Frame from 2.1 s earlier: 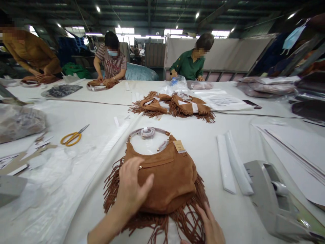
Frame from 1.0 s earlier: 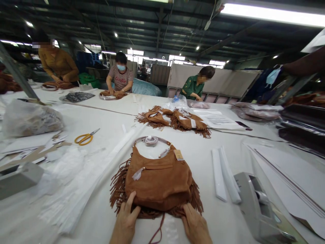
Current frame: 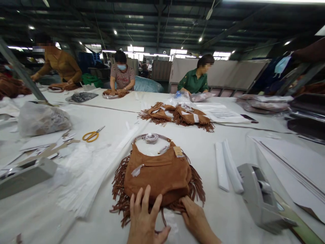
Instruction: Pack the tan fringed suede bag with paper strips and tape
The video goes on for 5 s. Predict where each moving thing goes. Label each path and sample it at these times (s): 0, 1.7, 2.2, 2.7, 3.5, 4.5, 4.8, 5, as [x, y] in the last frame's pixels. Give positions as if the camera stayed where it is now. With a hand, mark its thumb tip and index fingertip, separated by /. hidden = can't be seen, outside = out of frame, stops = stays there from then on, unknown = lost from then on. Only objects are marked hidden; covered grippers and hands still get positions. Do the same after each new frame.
left hand: [160, 218]/[159, 196] [142, 194]/[151, 188] [148, 200]/[156, 195] [140, 204]/[154, 191] [166, 182]/[173, 175] [163, 186]/[173, 180] stops

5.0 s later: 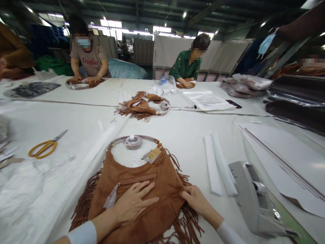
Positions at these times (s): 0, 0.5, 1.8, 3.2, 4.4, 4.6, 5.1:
tan fringed suede bag: [138, 195] [141, 195] [142, 189] [145, 189] [144, 191] [145, 188] [143, 191]
left hand: [145, 202]/[158, 197] [144, 204]/[163, 195] [106, 199]/[99, 200] [90, 203]/[93, 208] [89, 211]/[91, 210] [98, 205]/[93, 209] [100, 198]/[99, 194]
right hand: [184, 192]/[187, 197] [181, 189]/[187, 199] [175, 189]/[176, 196] [180, 190]/[181, 190] [180, 191]/[180, 194] [180, 190]/[180, 190] [182, 194]/[183, 203]

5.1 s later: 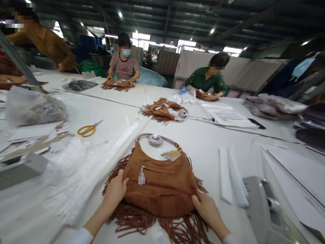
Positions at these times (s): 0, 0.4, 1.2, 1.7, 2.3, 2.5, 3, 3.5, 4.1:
left hand: [126, 179]/[125, 176] [133, 171]/[128, 173] [131, 167]/[127, 162] [159, 223]/[160, 195] [155, 205]/[151, 209] [154, 206]/[151, 209] [153, 203]/[151, 209] [152, 204]/[150, 210] [152, 204]/[151, 207]
right hand: [195, 195]/[194, 203] [195, 185]/[196, 188] [195, 189]/[197, 185] [184, 222]/[179, 202] [186, 217]/[189, 207] [205, 205]/[196, 197] [206, 200]/[200, 195] [197, 219]/[190, 208] [195, 206]/[194, 205]

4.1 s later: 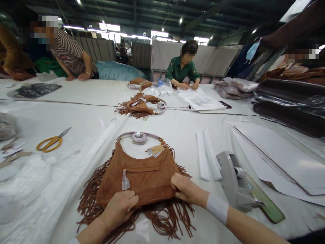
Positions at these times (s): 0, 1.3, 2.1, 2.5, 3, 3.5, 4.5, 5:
tan fringed suede bag: [139, 179] [142, 180] [142, 181] [142, 182] [141, 183] stops
left hand: [134, 202]/[133, 206] [134, 206]/[133, 205] [134, 207]/[138, 205] [119, 209]/[121, 205] [131, 222]/[134, 200] [139, 216]/[143, 211] [122, 202]/[117, 201] [124, 201]/[118, 196]
right hand: [175, 190]/[173, 190] [164, 201]/[158, 196] [156, 203]/[150, 204] [165, 201]/[162, 204] [168, 202]/[160, 200] [157, 212]/[146, 210] [157, 200]/[164, 199] [157, 193]/[164, 196]

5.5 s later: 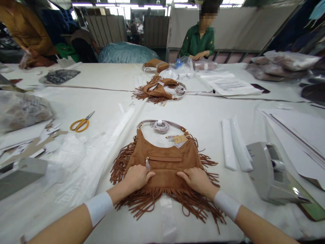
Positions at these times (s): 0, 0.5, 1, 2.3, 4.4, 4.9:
white folded paper strip: [228, 144] [228, 144] [228, 144] [228, 144] [233, 143] [212, 146]
left hand: [155, 171]/[144, 175] [150, 175]/[157, 167] [152, 180]/[164, 174] [166, 183]/[169, 167] unknown
right hand: [179, 171]/[186, 178] [178, 173]/[182, 169] [170, 164]/[176, 166] [170, 164]/[165, 164] [241, 148]/[237, 148] unknown

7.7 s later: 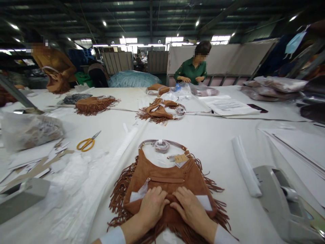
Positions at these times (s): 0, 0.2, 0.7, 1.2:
white folded paper strip: [170, 199] [168, 198] [168, 196] [163, 195]
right hand: [172, 202]/[172, 200] [173, 200]/[173, 200] [172, 194]/[171, 195] [166, 164]/[168, 166]

